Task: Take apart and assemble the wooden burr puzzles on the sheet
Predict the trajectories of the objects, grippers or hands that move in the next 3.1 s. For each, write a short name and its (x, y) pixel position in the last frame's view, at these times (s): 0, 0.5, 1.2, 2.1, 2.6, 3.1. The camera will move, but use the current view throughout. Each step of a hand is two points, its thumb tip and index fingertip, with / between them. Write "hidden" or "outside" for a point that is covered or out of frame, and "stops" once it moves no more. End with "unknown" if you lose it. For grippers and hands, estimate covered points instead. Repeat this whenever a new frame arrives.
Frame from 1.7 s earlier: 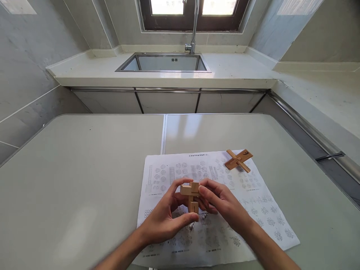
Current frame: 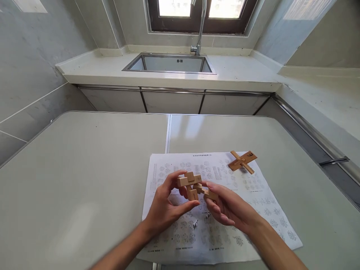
wooden block burr puzzle: (190, 184) (195, 191) (197, 200) (193, 195) (193, 195) (196, 203)
notched wooden puzzle piece: (210, 194) (209, 200) (207, 200) (201, 197) (196, 194) (200, 202)
left hand: (199, 204)/(188, 175) (201, 213)/(195, 180) (203, 220)/(198, 189) (203, 220)/(189, 184) (202, 221)/(192, 184) (202, 230)/(198, 190)
right hand: (206, 183)/(197, 187) (214, 189)/(201, 207) (209, 186)/(217, 222) (204, 196)/(220, 224) (203, 193)/(199, 190) (204, 198)/(216, 217)

